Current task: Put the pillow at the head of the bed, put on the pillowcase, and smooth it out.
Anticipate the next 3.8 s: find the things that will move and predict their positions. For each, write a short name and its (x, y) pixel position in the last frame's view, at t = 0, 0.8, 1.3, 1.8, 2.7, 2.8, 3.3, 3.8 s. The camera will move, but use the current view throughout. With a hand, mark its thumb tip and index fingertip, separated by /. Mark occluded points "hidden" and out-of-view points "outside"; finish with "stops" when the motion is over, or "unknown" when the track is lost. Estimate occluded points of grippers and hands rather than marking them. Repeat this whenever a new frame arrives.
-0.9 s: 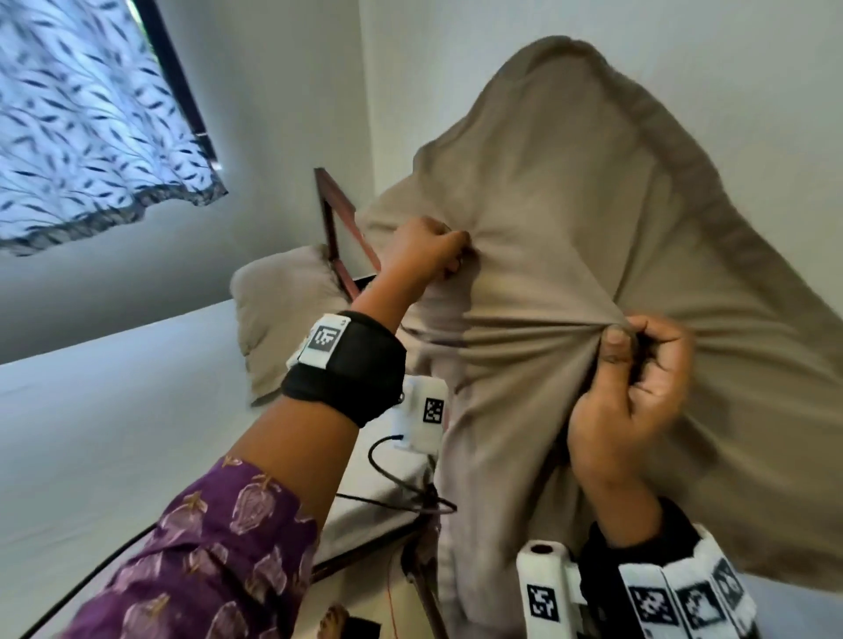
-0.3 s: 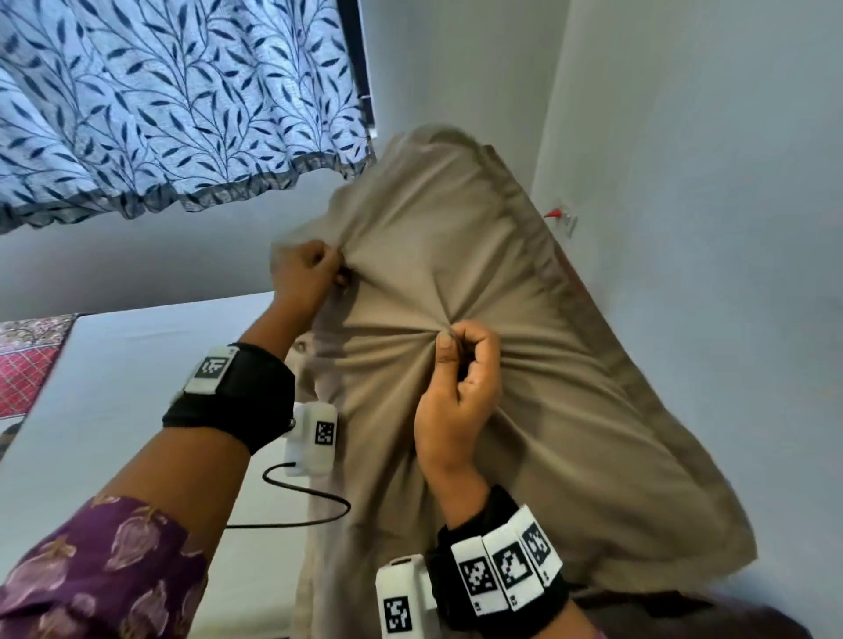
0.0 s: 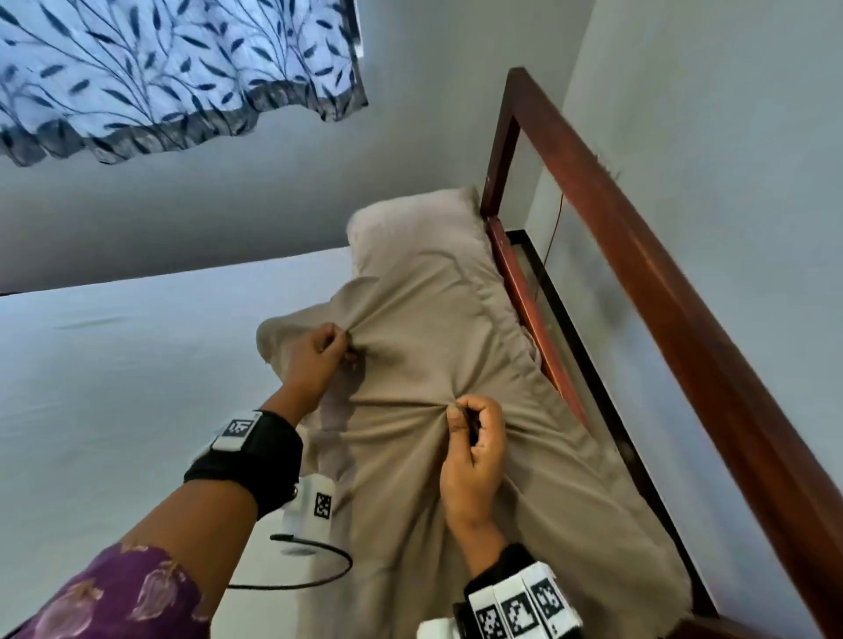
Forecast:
tan pillow with flanged pillowcase: (448, 448) (452, 425) (474, 422) (471, 418) (462, 413) (457, 420) (463, 436) (464, 451)
left hand: (345, 336)/(346, 354) (434, 353)/(429, 367) (440, 356)/(436, 373) (471, 388)/(445, 334) (454, 384)/(433, 340) (453, 400)/(435, 352) (418, 525)/(386, 477) outside
right hand: (462, 406)/(459, 407) (509, 465)/(505, 465) (503, 473)/(505, 474) (475, 414)/(499, 370) (471, 403)/(492, 367) (470, 420)/(492, 383) (517, 498)/(557, 477) (590, 591)/(591, 595)

